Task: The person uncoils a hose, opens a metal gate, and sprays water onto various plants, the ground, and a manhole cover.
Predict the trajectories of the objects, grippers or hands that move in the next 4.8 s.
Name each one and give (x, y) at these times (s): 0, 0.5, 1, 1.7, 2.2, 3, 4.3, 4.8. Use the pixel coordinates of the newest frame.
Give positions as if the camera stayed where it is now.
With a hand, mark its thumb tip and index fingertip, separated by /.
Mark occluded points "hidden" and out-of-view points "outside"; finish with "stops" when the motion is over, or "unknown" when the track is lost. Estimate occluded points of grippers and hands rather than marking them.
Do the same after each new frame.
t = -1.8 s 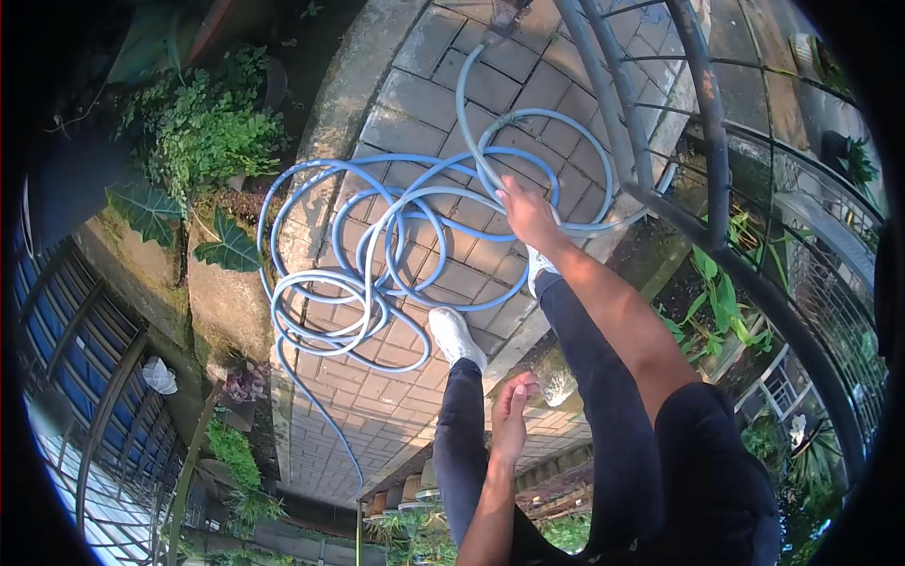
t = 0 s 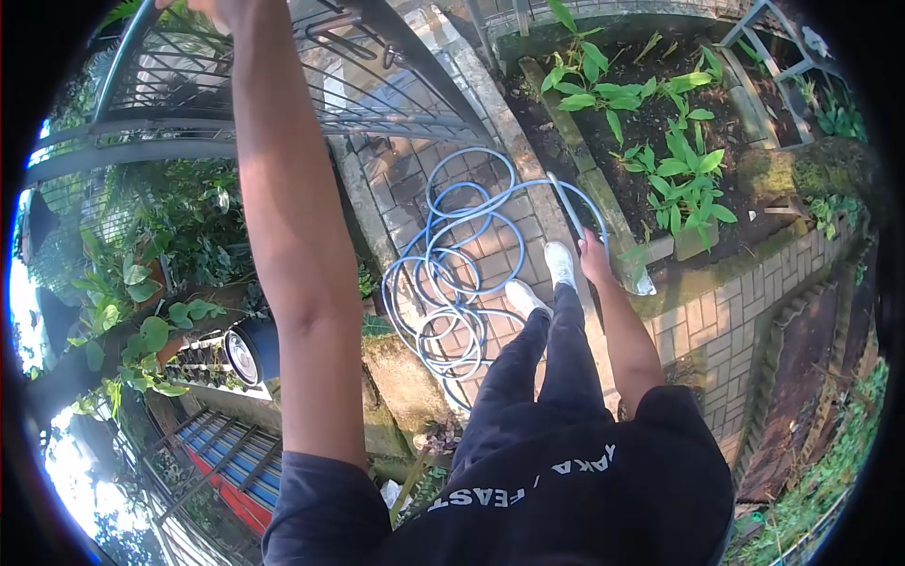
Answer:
blue garden hose: (509, 194) (498, 202) (482, 224) (493, 178) (472, 154) (461, 101) (464, 65) (447, 54)
metal wire gate: (318, 71) (290, 112) (241, 231) (242, 255) outside stops
right hand: (582, 240)/(584, 228) (584, 254)/(586, 236) (569, 239)/(571, 220) (574, 181)/(567, 168) (553, 123)/(548, 117) (468, 68)/(471, 63) (446, 56)/(460, 51) (427, 29)/(438, 23)

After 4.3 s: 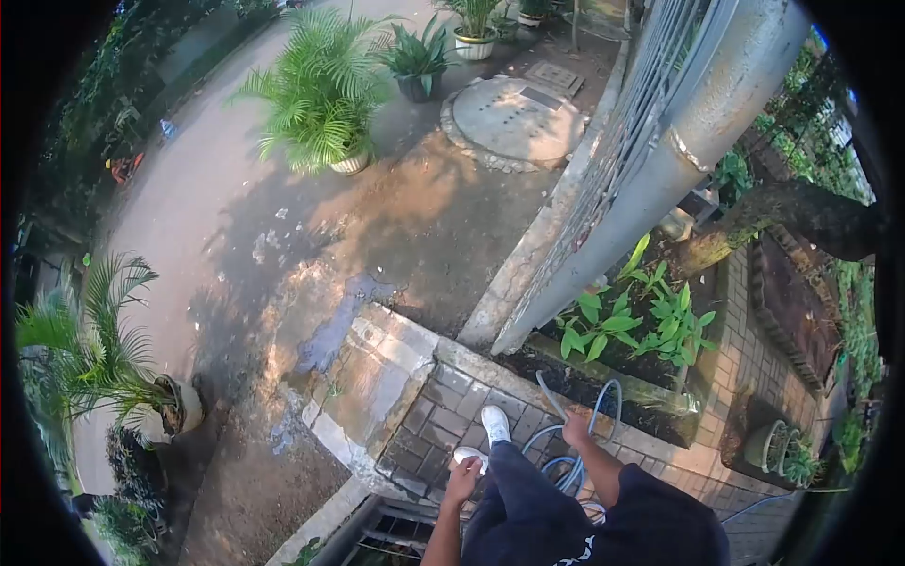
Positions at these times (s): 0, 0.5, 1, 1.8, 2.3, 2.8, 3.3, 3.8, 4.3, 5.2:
blue garden hose: (563, 413) (549, 412) (519, 407) (431, 270) (390, 259) (351, 218) (375, 188) (419, 124) (442, 87) (517, 29)
left hand: (480, 461)/(479, 458) (543, 384)/(548, 392) (510, 370)/(514, 376) (443, 189)/(444, 202) (419, 201)/(414, 208) (358, 157)/(353, 161) (365, 122)/(359, 125) (385, 80)/(384, 81) (435, 46)/(432, 46) (497, 9)/(497, 9)
right hand: (566, 425)/(566, 410) (554, 420)/(553, 406) (523, 415)/(524, 402) (471, 354)/(470, 335) (419, 324)/(415, 306) (359, 273)/(366, 260) (393, 250)/(401, 254) (442, 190)/(446, 199) (449, 124)/(451, 126) (534, 52)/(536, 56)

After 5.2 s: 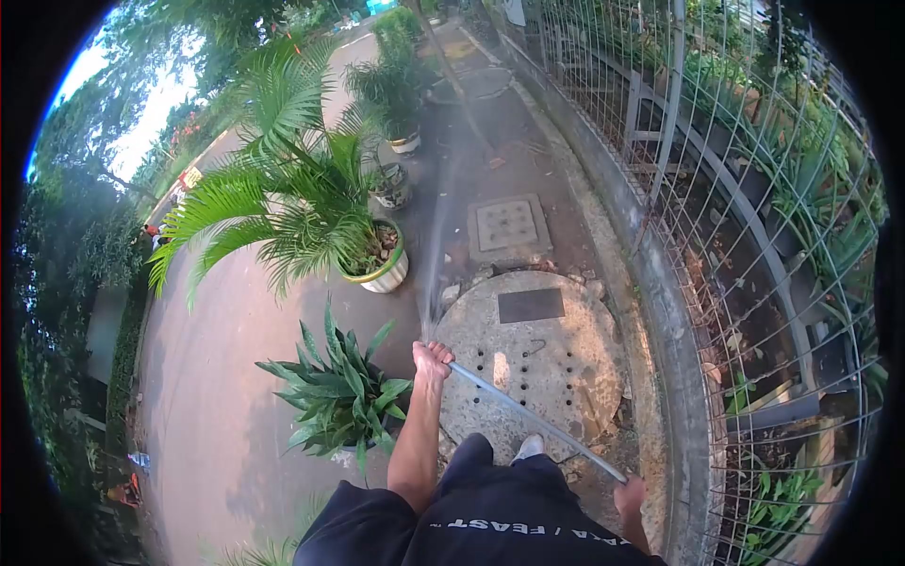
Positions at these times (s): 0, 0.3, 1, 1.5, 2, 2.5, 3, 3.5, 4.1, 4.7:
blue garden hose: (534, 419) (528, 379) (559, 220) (621, 274) (641, 228) (578, 168) (537, 83) (529, 66) (516, 71) (503, 42)
left hand: (424, 340)/(430, 350) (437, 296)/(441, 305) (459, 200)/(455, 206) (520, 183)/(520, 183) (533, 141)/(534, 140) (492, 102)/(494, 100) (472, 81)/(473, 80) (471, 73)/(473, 72) (479, 64)/(481, 64) (462, 48)/(463, 49)
right hand: (615, 481)/(620, 483) (597, 476)/(604, 483) (614, 241)/(615, 249) (657, 322)/(659, 326) (684, 269)/(677, 287) (547, 86)/(548, 94) (565, 104)/(567, 108) (555, 86)/(558, 91) (546, 86)/(549, 90) (523, 58)/(525, 61)

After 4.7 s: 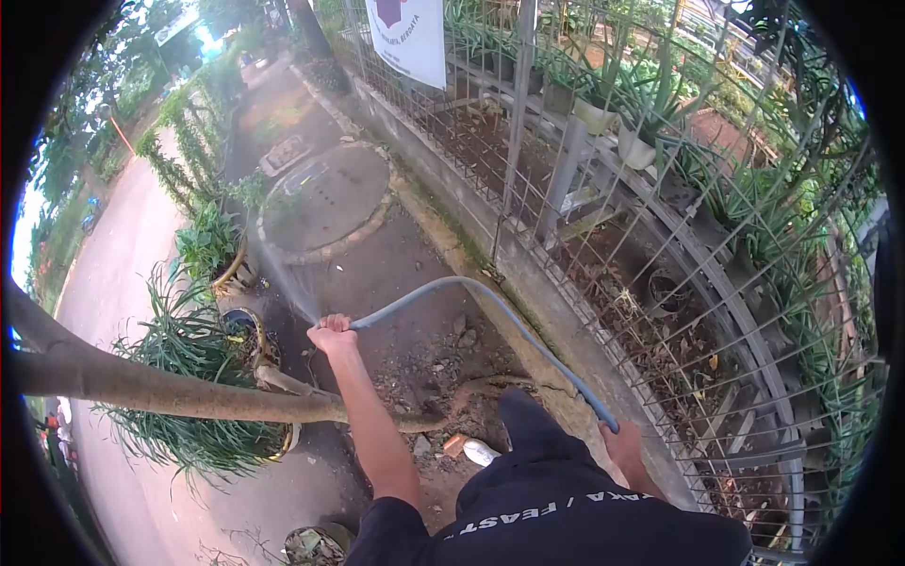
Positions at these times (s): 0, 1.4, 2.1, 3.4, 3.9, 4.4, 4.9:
blue garden hose: (488, 291) (290, 136) (278, 97) (271, 62) (246, 74) (220, 92) (223, 92)
left hand: (320, 319)/(326, 325) (215, 161)/(219, 161) (225, 119)/(227, 119) (238, 82)/(240, 82) (216, 92)/(218, 91) (202, 101)/(203, 100) (204, 104)/(205, 102)
right hand: (604, 425)/(610, 434) (360, 146)/(369, 149) (325, 109)/(330, 112) (291, 73)/(289, 75) (266, 75)/(264, 76) (234, 85)/(235, 86) (236, 84)/(237, 86)

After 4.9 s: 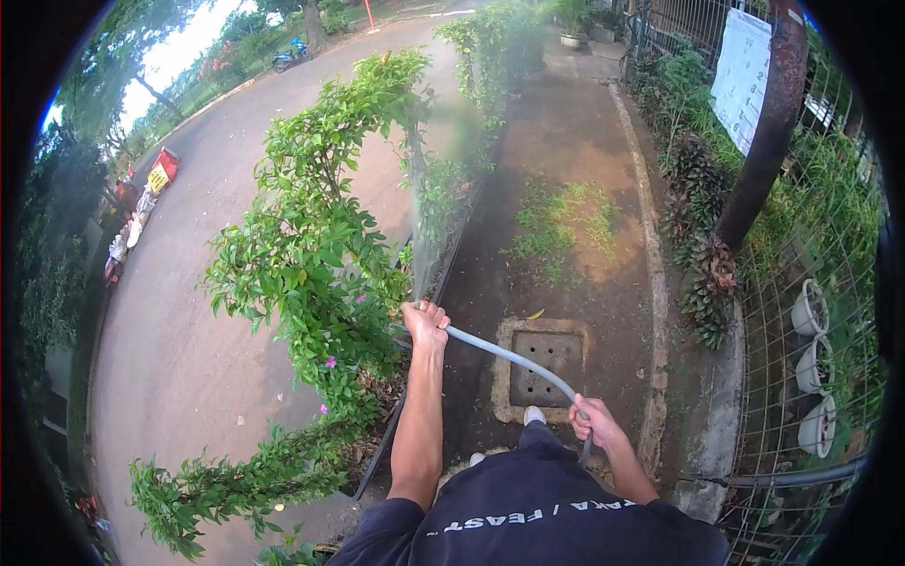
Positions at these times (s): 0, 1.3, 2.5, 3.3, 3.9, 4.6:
blue garden hose: (516, 358) (555, 319) (573, 208) (575, 121) (585, 96) (598, 65)
left hand: (417, 301)/(425, 310) (469, 266)/(479, 273) (505, 157)/(513, 164) (512, 100)/(522, 103) (540, 73)/(546, 76) (553, 52)/(558, 54)
right hand: (582, 395)/(578, 417) (609, 353)/(607, 373) (614, 242)/(616, 259) (609, 132)/(612, 141) (611, 109)/(614, 117) (621, 68)/(624, 75)

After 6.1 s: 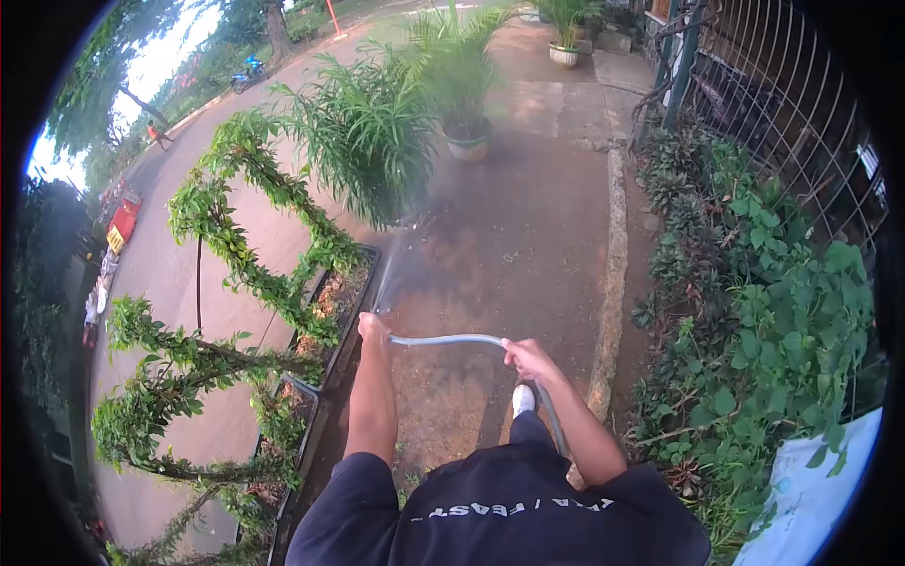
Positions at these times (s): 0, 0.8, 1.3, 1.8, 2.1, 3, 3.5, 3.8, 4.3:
blue garden hose: (452, 338) (486, 239) (487, 258) (486, 252) (485, 253) (491, 250) (493, 262) (501, 253) (510, 256)
left hand: (362, 309)/(373, 312) (385, 204)/(395, 215) (390, 218)/(398, 230) (395, 218)/(402, 226) (400, 217)/(408, 223) (405, 222)/(414, 228) (408, 224)/(419, 228) (415, 221)/(425, 225) (426, 221)/(436, 226)
right hand: (509, 341)/(513, 362) (550, 255)/(553, 275) (549, 277)/(551, 296) (549, 273)/(551, 291) (547, 274)/(549, 293) (551, 267)/(553, 286) unknown

